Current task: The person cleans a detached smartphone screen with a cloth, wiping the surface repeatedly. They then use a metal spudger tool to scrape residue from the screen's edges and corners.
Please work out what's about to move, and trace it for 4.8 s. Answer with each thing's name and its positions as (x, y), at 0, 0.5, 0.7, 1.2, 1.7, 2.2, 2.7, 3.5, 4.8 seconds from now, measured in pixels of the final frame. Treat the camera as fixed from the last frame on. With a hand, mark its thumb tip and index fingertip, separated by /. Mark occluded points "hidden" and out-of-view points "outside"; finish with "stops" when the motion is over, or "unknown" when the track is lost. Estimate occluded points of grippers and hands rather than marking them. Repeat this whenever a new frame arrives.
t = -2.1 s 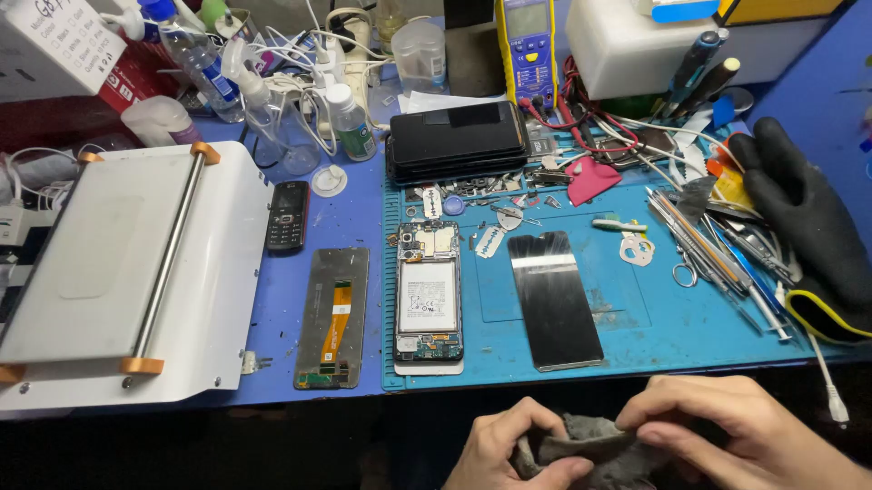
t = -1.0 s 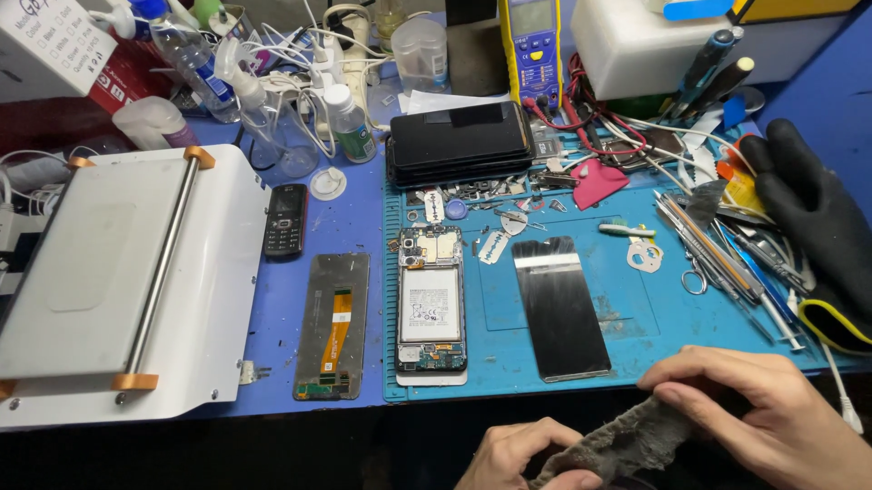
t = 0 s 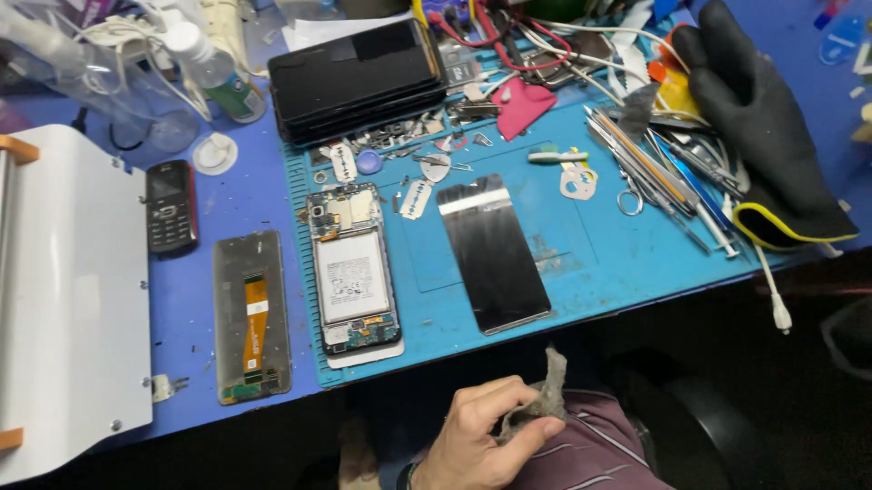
grey cleaning cloth: (540, 399) (546, 395) (545, 397) (549, 404) (593, 393) (576, 387) (718, 345) (660, 276) (629, 262)
left hand: (556, 428)/(542, 424) (561, 424)/(555, 418) (560, 427)/(550, 420) (566, 434)/(557, 418) (569, 405)/(576, 421) (562, 403)/(556, 375) (605, 406)/(618, 405) (557, 369)/(567, 345) (536, 336)/(534, 320)
right hand: (695, 82)/(712, 11) (699, 83)/(705, 35) (701, 87)/(703, 29) (706, 91)/(728, 22) (577, 391)/(552, 373) (627, 394)/(640, 404) (800, 310)/(782, 289) (633, 240)/(668, 225) (607, 275)/(624, 221)

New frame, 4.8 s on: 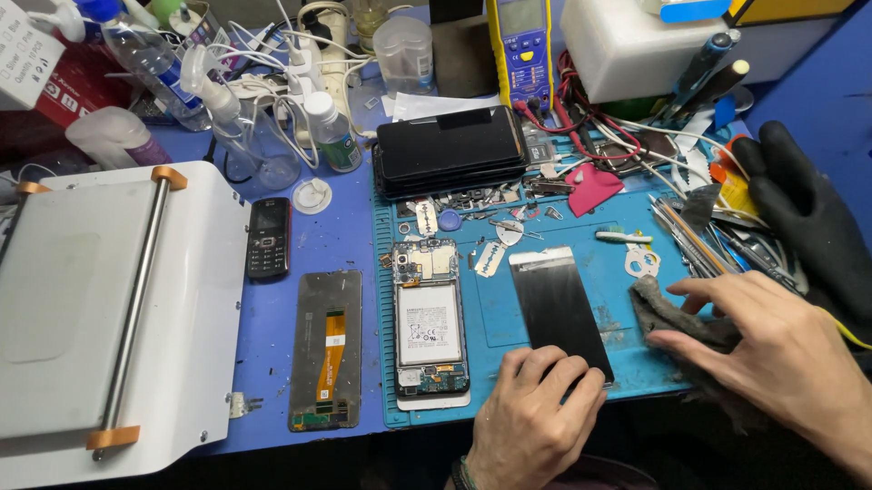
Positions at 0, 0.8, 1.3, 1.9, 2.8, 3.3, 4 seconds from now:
grey cleaning cloth: (688, 333) (686, 319) (596, 287) (555, 255) (558, 259) (557, 248) (688, 317)
black detached phone screen: (560, 318) (557, 301) (554, 301) (554, 306) (553, 303) (551, 303) (559, 309)
left hand: (601, 393)/(599, 377) (596, 374)/(594, 366) (598, 383)/(600, 357) (591, 375)/(598, 354) (586, 373)/(594, 356) (589, 378)/(599, 355) (612, 404)/(607, 372)
right hand: (665, 343)/(684, 294) (673, 325)/(671, 282) (616, 315)/(604, 287) (584, 273)/(554, 255) (580, 269)/(555, 256) (583, 264)/(558, 251) (696, 300)/(674, 263)

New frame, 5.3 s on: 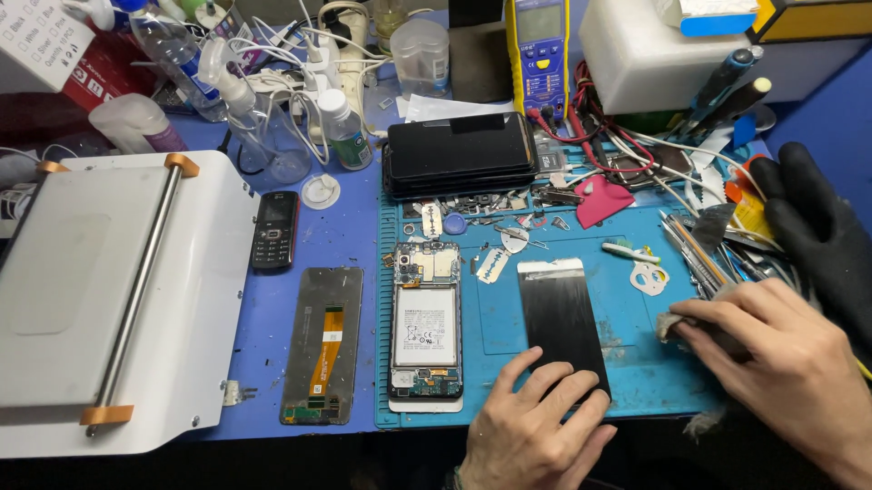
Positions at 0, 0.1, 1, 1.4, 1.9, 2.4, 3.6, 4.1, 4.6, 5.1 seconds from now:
grey cleaning cloth: (695, 331) (701, 327) (691, 298) (702, 329) (612, 337) (598, 337) (642, 389) (645, 442) (659, 432) (689, 422)
left hand: (608, 430)/(603, 405) (608, 430)/(604, 402) (610, 431)/(608, 403) (612, 432)/(609, 395) (614, 432)/(611, 391) (594, 406)/(607, 383) (658, 471)/(609, 353) (597, 424)/(609, 397) (621, 415)/(635, 372) outside
right hand: (687, 334)/(679, 309) (696, 325)/(685, 294) (684, 338)/(681, 319) (701, 331)/(712, 309) (628, 354)/(635, 337) (628, 364)/(588, 328) (679, 435)/(668, 375) (720, 476)/(689, 396) (698, 447)/(681, 399) (790, 386)/(669, 332)

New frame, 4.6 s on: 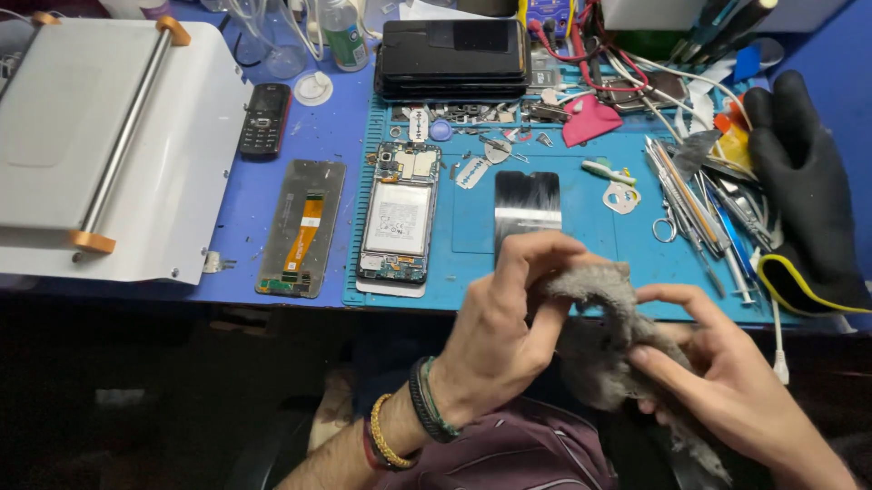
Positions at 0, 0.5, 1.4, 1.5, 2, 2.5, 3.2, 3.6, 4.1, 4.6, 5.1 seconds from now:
grey cleaning cloth: (602, 333) (621, 307) (601, 350) (609, 346) (648, 359) (697, 326) (660, 338) (626, 287) (632, 244) (675, 201) (733, 231)
left hand: (560, 302)/(575, 255) (664, 424)/(697, 418) (614, 326)/(607, 300) (615, 327)/(605, 298) (667, 457)/(632, 409) (627, 419)/(635, 341) (609, 323)/(612, 277) (527, 285)/(574, 249) (519, 231)/(530, 230) (533, 195)/(561, 164) (670, 208)/(720, 215)
right hand: (642, 360)/(636, 319) (715, 269)/(619, 231) (629, 398)/(620, 284) (619, 385)/(607, 288) (691, 335)/(592, 273) (711, 366)/(758, 255) (754, 306)/(772, 242) (761, 317)/(754, 281) (768, 195)/(763, 161) (770, 142)/(795, 102) (814, 121)/(788, 68)

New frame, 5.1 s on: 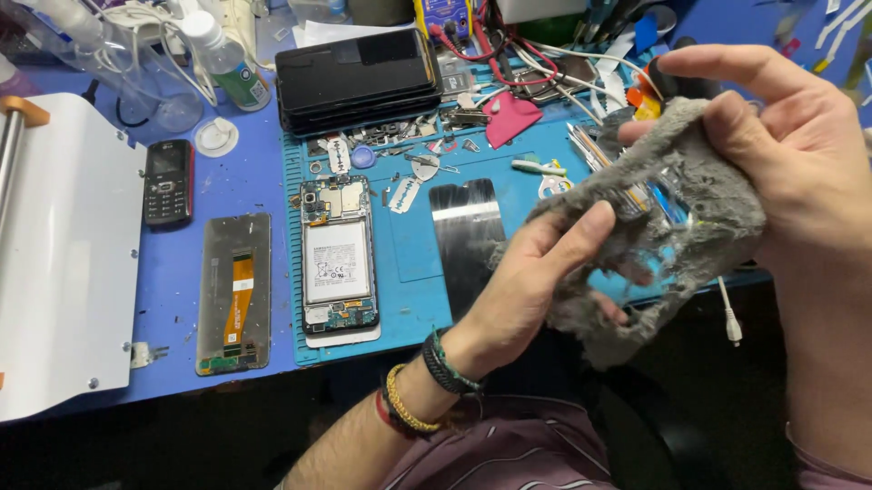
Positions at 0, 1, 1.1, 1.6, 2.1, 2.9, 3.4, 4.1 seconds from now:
grey cleaning cloth: (661, 225) (664, 166) (672, 170) (672, 179) (642, 175) (586, 245) (377, 401) (332, 300)
clear spray bottle: (143, 75) (143, 75) (143, 75) (143, 75) (143, 75) (143, 75) (132, 84) (357, 147)
left hand: (596, 214)/(646, 209) (581, 182)/(524, 113) (580, 186)/(532, 81) (586, 145)/(576, 136) (582, 173)/(590, 177) (582, 262)/(561, 200) (375, 385)/(346, 382) (277, 293)/(318, 241)
right hand: (712, 108)/(680, 55) (746, 173)/(784, 136) (761, 165)/(793, 136) (767, 92)/(815, 69) (674, 84)/(712, 57) (611, 259)/(591, 207) (88, 43)/(148, 18) (366, 10)/(399, 74)

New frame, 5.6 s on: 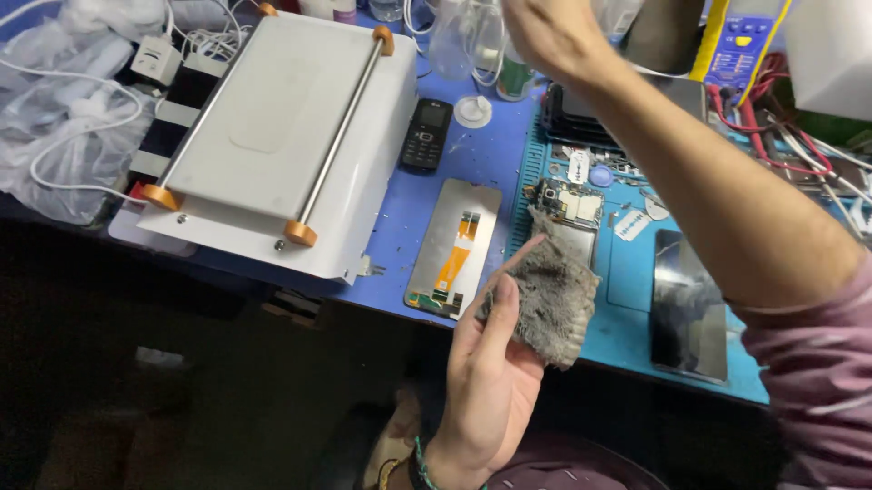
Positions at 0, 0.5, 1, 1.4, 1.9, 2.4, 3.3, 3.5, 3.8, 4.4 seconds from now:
grey cleaning cloth: (549, 299) (540, 283) (712, 359) (775, 452) outside (694, 258) (697, 221) (702, 235) (700, 220) (664, 242)
clear spray bottle: (456, 38) (446, 55) stops
black detached phone screen: (688, 310) (688, 310) (688, 310) (688, 310) (708, 275) (678, 273) (680, 273) (689, 275) (684, 277) (681, 284)
left hand: (509, 281)/(552, 239) (503, 272)/(541, 231) (700, 351)/(731, 312) (768, 406)/(763, 389) (729, 380)/(737, 347) (688, 349)/(710, 329) stops
right hand: outside/(502, 21) (430, 4)/(444, 34) (709, 380)/(692, 313) (781, 461)/(791, 458) (836, 335)/outside (710, 292)/(695, 251) (696, 258)/(684, 224) (703, 263)/(686, 226) (701, 257)/(686, 231) (671, 269)/(657, 242)

